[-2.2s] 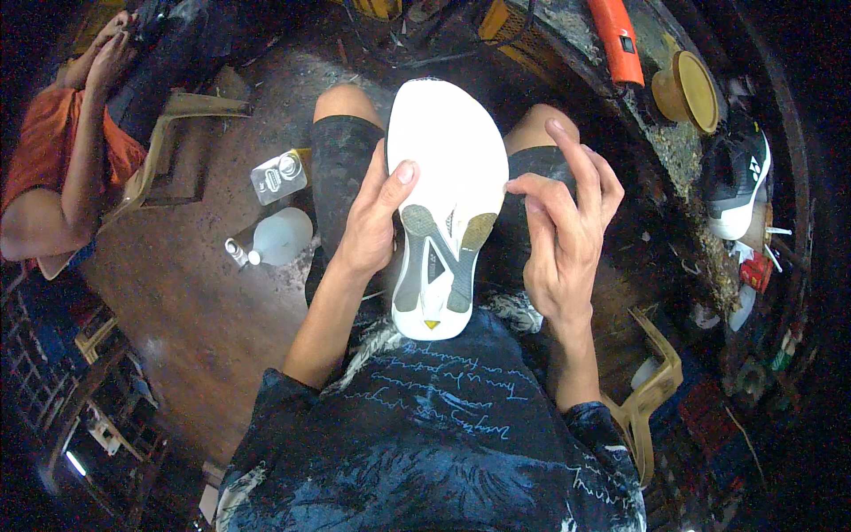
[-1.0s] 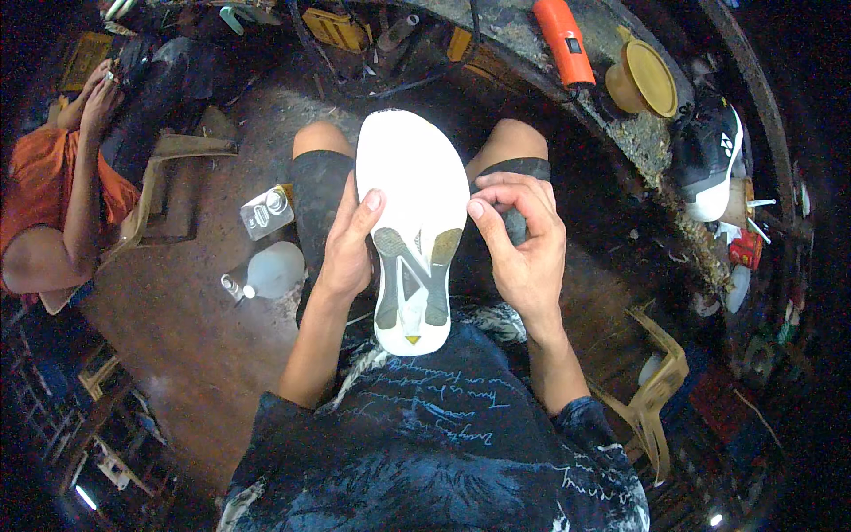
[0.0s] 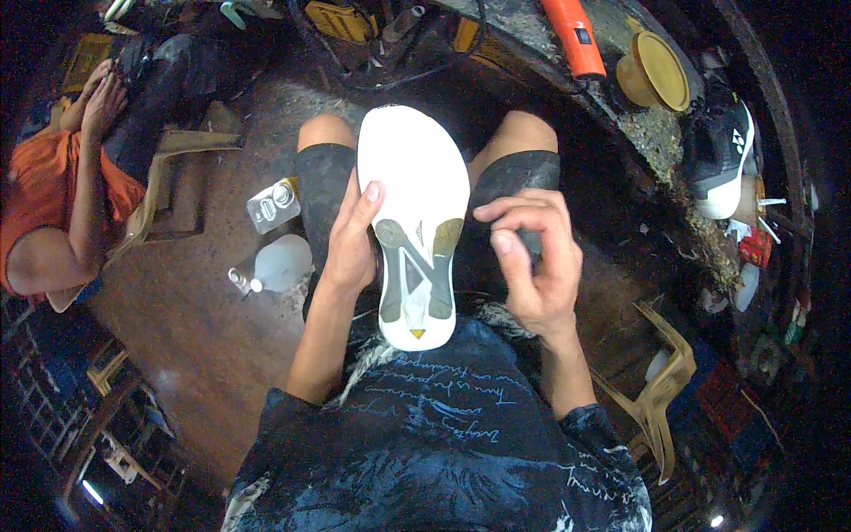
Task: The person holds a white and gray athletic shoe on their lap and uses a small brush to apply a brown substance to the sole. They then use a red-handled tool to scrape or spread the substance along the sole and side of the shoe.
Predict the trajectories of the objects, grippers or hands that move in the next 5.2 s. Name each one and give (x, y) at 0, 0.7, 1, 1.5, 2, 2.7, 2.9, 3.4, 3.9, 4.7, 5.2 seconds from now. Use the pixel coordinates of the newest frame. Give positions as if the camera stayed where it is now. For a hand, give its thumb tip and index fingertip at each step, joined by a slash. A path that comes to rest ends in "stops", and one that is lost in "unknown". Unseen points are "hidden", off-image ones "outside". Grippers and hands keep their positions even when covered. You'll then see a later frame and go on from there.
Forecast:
white-soled athletic shoe with gray patches: (415, 223) (385, 233) (380, 234) (387, 236) (428, 217) (431, 217) (410, 211) (379, 195) (388, 207) (393, 204) (398, 208)
red-orange rotary tool: (574, 36) (574, 36) (574, 36) (574, 36) (574, 36) (574, 36) (574, 36) (593, 24) (619, 200) (567, 209) (536, 194)
left hand: (372, 181)/(385, 155) (323, 183)/(380, 178) (323, 181)/(376, 176) (331, 182)/(380, 181) (376, 174)/(392, 151) (380, 165)/(389, 141) (367, 155)/(371, 136) (360, 112)/(380, 123) (387, 126)/(403, 148) (416, 132)/(408, 141) (417, 138)/(411, 150)
right hand: (495, 234)/(499, 227) (593, 189)/(581, 185) (638, 197)/(627, 184) (639, 182)/(655, 162) (658, 184)/(666, 170) (556, 225)/(566, 206) (602, 161)/(612, 144) (576, 31)/(609, 29) (597, 217)/(608, 170) (546, 234)/(562, 172) (490, 204)/(532, 192)

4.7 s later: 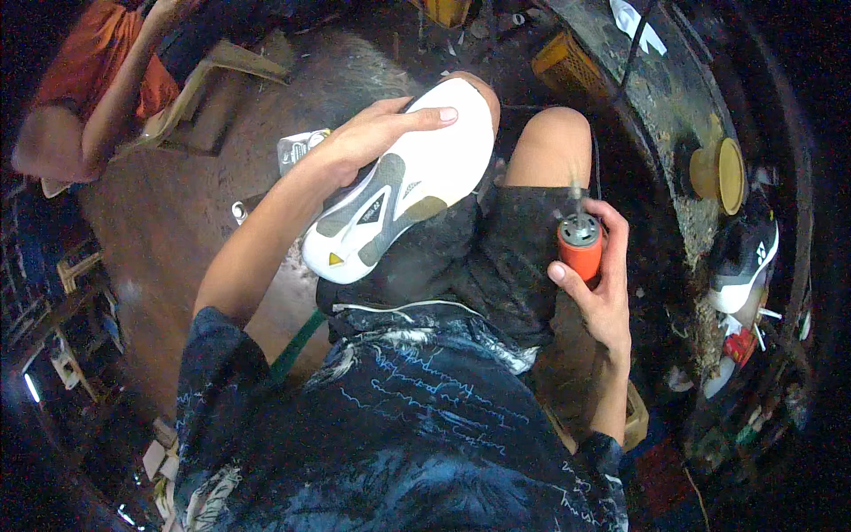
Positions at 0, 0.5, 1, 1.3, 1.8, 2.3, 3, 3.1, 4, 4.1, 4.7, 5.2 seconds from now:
red-orange rotary tool: (580, 247) (553, 222) (547, 216) (544, 213) (545, 210) (539, 212) (534, 219) (531, 224) (528, 214) (524, 220) (529, 215) (535, 207)
left hand: (453, 117)/(440, 127) (452, 123)/(439, 137) (451, 124)/(439, 138) (452, 124)/(440, 139) (451, 120)/(441, 136) (451, 120)/(442, 141) (454, 121)/(441, 141) (454, 121)/(439, 140) (461, 124)/(446, 143) stops
right hand: (550, 266)/(587, 209) (503, 216)/(549, 219) unknown

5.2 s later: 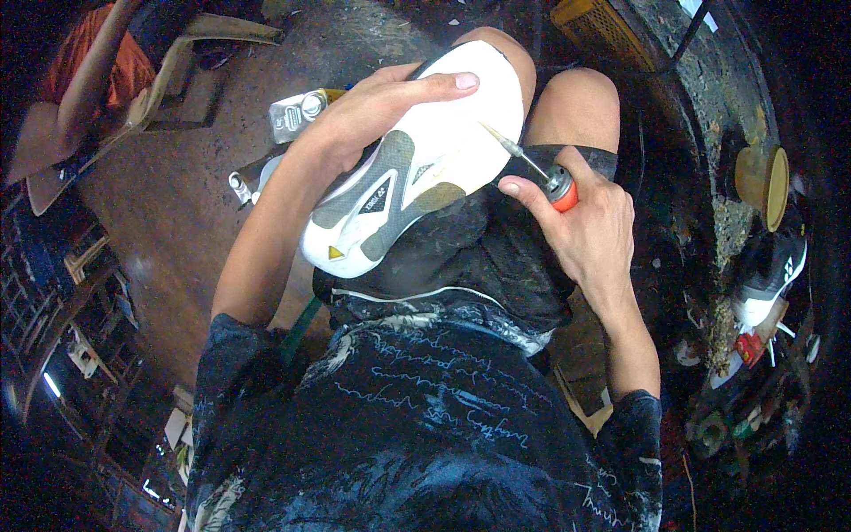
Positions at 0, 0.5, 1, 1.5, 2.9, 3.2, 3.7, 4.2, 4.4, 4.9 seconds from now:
red-orange rotary tool: (562, 190) (550, 195) (559, 192) (554, 204) (567, 205) (563, 209) (572, 201) (565, 207) (568, 201) (559, 195)
left hand: (476, 87)/(464, 103) (488, 92)/(467, 100) (482, 85)/(467, 98) (484, 88)/(467, 99) (463, 74)/(460, 102) (463, 75)/(460, 101) (464, 72)/(460, 102) (464, 74)/(461, 102) (476, 82)/(465, 102) (482, 86)/(466, 99)
right hand: (501, 184)/(557, 182) (488, 199)/(548, 179) (501, 193)/(556, 184) (496, 207)/(556, 184) (508, 204)/(563, 183) (506, 209)/(563, 189) (514, 197)/(567, 190) (510, 205)/(563, 190) (510, 197)/(564, 187) (501, 196)/(556, 181)

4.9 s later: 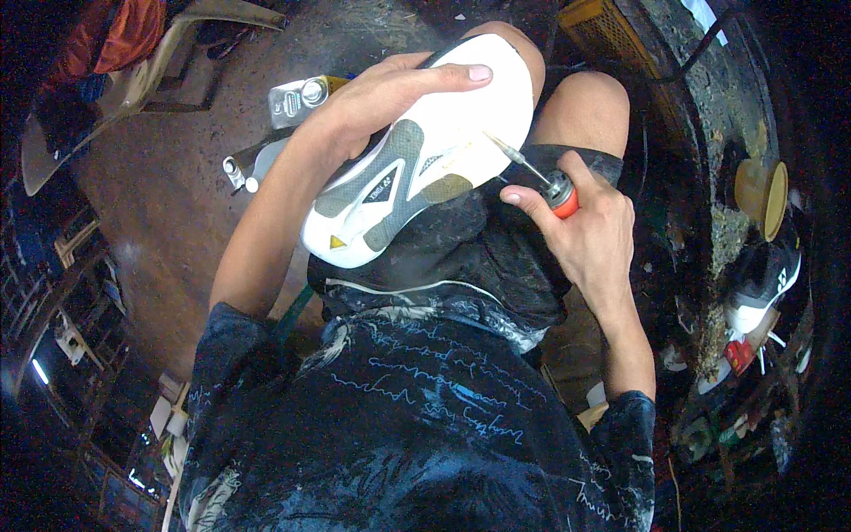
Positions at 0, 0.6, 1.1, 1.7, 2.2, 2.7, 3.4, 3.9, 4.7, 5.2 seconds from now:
white-soled athletic shoe with gray patches: (422, 154) (426, 154) (424, 160) (422, 157) (420, 157) (420, 161) (420, 164) (432, 161) (392, 253) (392, 253)
red-orange rotary tool: (561, 196) (572, 193) (556, 192) (563, 193) (564, 189) (554, 198) (557, 201) (593, 207) (575, 226) (522, 209)
left hand: (492, 82)/(472, 94) (496, 83)/(473, 93) (499, 88)/(475, 95) (495, 86)/(474, 92) (495, 88)/(476, 95) (496, 92)/(473, 95) (489, 91)/(467, 94) (482, 73)/(466, 76) (580, 45)/(619, 48) outside
right hand: (503, 193)/(558, 181) (509, 188)/(562, 182) (495, 189)/(554, 182) (504, 188)/(559, 181) (505, 185)/(562, 181) (497, 200)/(554, 182) (507, 201)/(560, 188) (555, 222)/(623, 134) (497, 230)/(651, 121) (473, 227)/(609, 91)

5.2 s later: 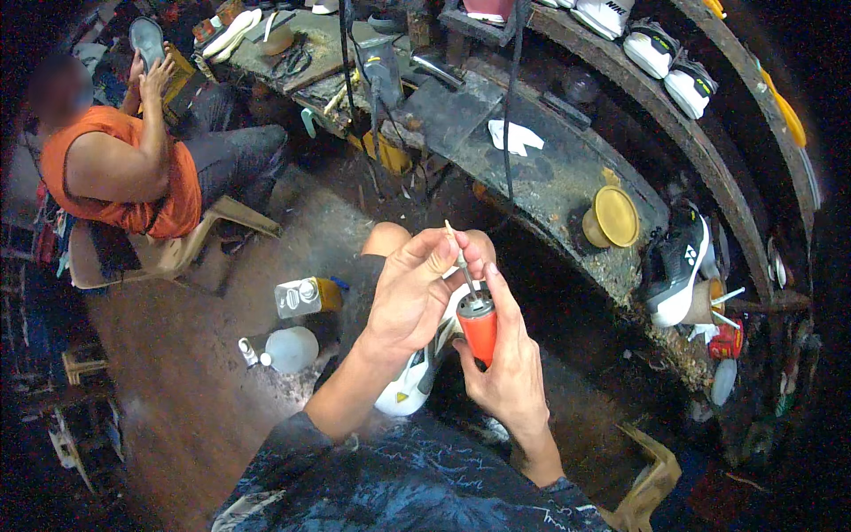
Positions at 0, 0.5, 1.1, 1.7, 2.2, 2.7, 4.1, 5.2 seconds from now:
red-orange rotary tool: (479, 327) (468, 333) (469, 337) (455, 334) (459, 327) (470, 325) hidden (528, 322)
left hand: (439, 243)/(457, 241) (423, 229)/(448, 228) (433, 254)/(446, 248) (413, 228)/(427, 233) (419, 222)/(429, 226) (430, 217)/(444, 229) (602, 323)/(619, 283) (565, 300)/(566, 283)
right hand: (463, 346)/(493, 269) (457, 352)/(483, 277) (457, 353)/(487, 283) (446, 354)/(481, 286) (458, 347)/(489, 283) (470, 346)/(492, 284) (471, 335)/(479, 313) (493, 336)/(545, 287)

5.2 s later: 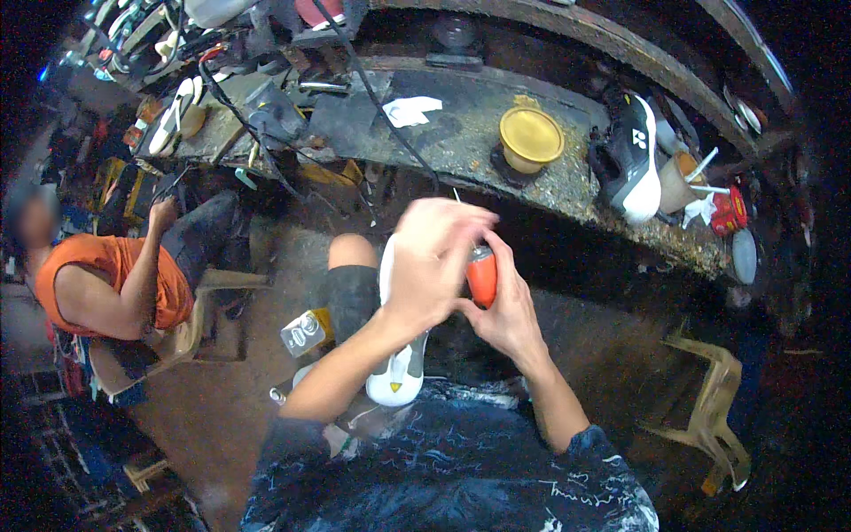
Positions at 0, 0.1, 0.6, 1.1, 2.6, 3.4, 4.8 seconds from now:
white-soled athletic shoe with gray patches: (403, 352) (403, 352) (403, 352) (403, 352) (403, 352) (403, 352) (356, 301)
red-orange rotary tool: (481, 274) (477, 276) (425, 290) (408, 300) (482, 260) (506, 254) (487, 307)
left hand: (485, 235)/(488, 219) (423, 218)/(434, 205) (357, 237)/(373, 218) (339, 233)/(365, 218) (282, 283)/(290, 290) (334, 265)/(341, 278) (370, 343)/(326, 277)
right hand: (453, 300)/(483, 233) (448, 300)/(479, 224) (413, 310)/(425, 222) (409, 319)/(408, 235) (460, 287)/(482, 218) (483, 283)/(510, 210) (467, 326)/(472, 281)

